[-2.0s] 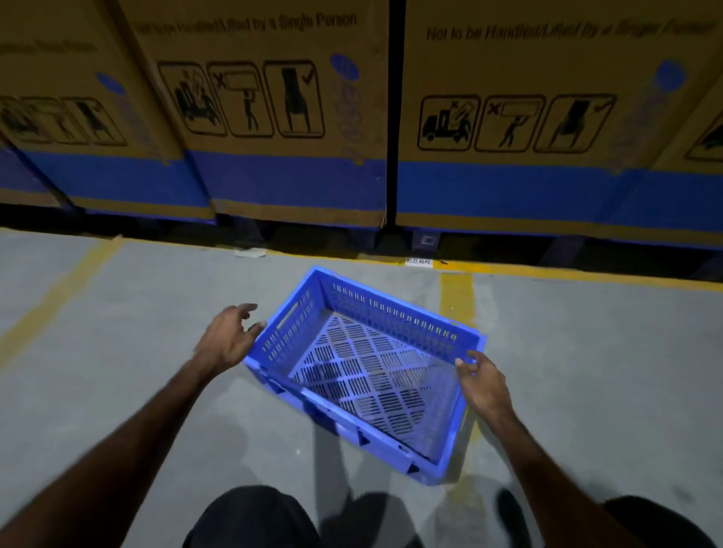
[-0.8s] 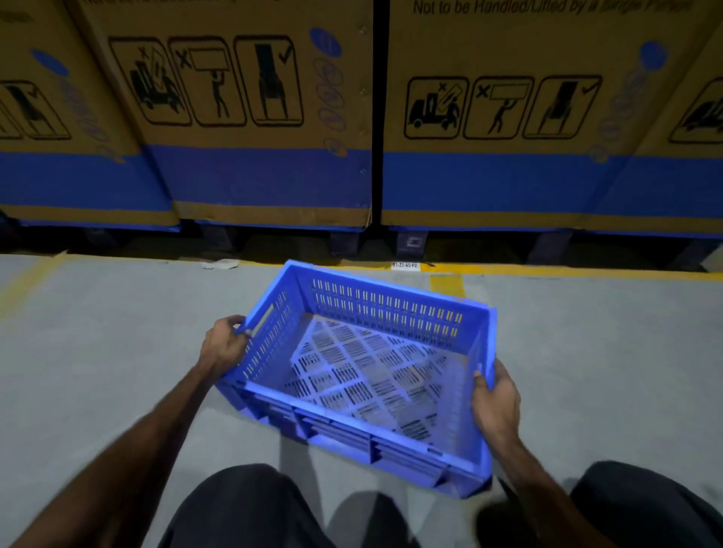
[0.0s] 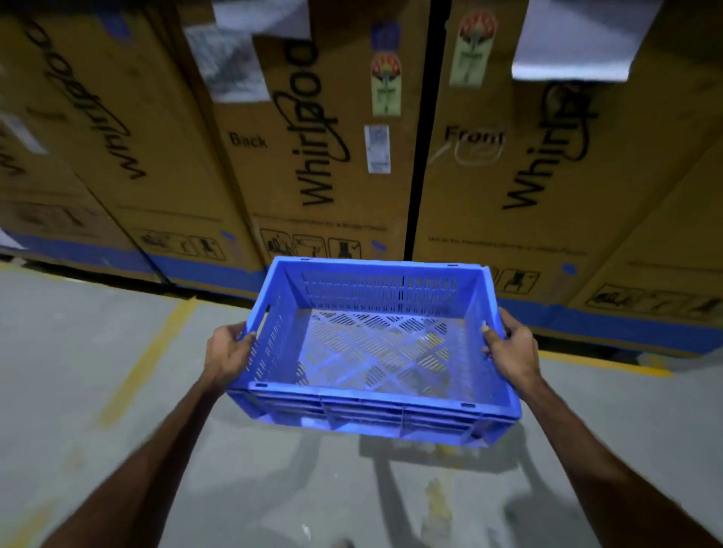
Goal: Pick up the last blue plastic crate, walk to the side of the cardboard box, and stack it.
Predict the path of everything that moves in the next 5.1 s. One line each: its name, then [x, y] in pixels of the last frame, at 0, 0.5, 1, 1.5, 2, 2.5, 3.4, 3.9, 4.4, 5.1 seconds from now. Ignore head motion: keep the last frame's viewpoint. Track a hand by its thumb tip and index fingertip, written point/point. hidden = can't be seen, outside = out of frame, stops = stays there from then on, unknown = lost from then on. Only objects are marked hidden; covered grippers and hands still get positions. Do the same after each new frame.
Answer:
blue plastic crate: [376, 345] [318, 332] [229, 388] outside hidden hidden hidden hidden hidden hidden
left hand: [253, 337]/[258, 337] [148, 351]/[162, 345] outside unknown
right hand: [487, 328]/[491, 312] [440, 270]/[451, 247] [339, 273]/[317, 258] [122, 464]/[61, 470] unknown

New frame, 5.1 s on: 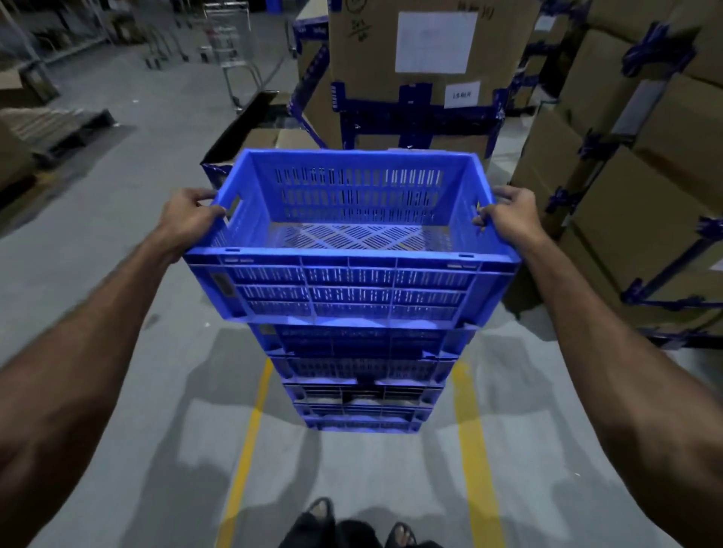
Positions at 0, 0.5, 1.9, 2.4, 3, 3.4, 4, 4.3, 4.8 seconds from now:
blue plastic crate: [356, 235] [358, 218] [358, 220] [359, 223] [358, 227] [359, 230] [359, 228] stops
left hand: [224, 212]/[224, 198] [233, 192]/[238, 179] [240, 209]/[243, 202] [238, 222]/[241, 215] [226, 233]/[238, 221] [225, 228]/[237, 218] [226, 224]/[239, 214] [227, 228]/[240, 218] [232, 220]/[238, 214]
right hand: [484, 214]/[492, 195] [475, 199]/[481, 185] [432, 225]/[436, 229] [457, 242]/[471, 246] [460, 243]/[476, 243] [460, 244]/[476, 245] [458, 244]/[472, 247] [461, 243]/[472, 245] [472, 227]/[478, 235]

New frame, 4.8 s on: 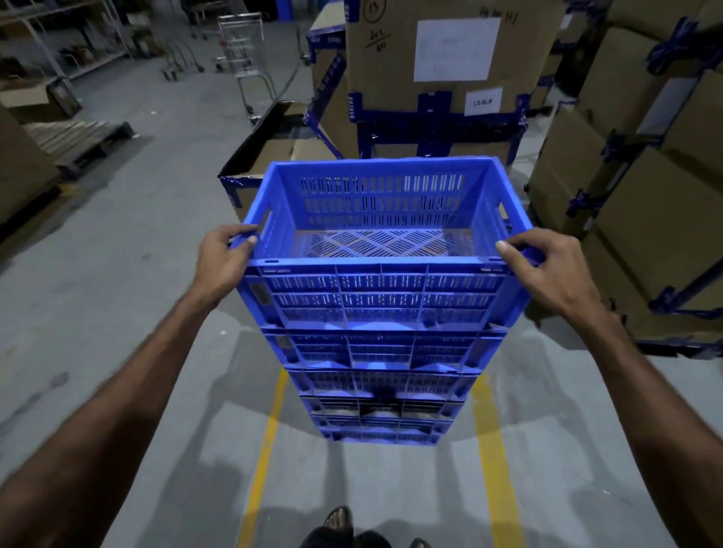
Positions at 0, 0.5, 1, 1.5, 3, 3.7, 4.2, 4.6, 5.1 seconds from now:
left hand: [251, 237]/[258, 229] [275, 213]/[274, 210] [275, 221]/[268, 223] [270, 230]/[264, 231] [296, 223]/[263, 175] [292, 218]/[264, 179] [384, 197]/[378, 156] [373, 192]/[379, 155] [369, 195]/[379, 154]
right hand: [500, 243]/[506, 251] [484, 212]/[502, 210] [489, 221]/[508, 227] [494, 222]/[507, 225] [471, 214]/[508, 176] [471, 203]/[493, 183] [356, 284]/[376, 245] [354, 279]/[372, 236] [352, 287]/[373, 241]

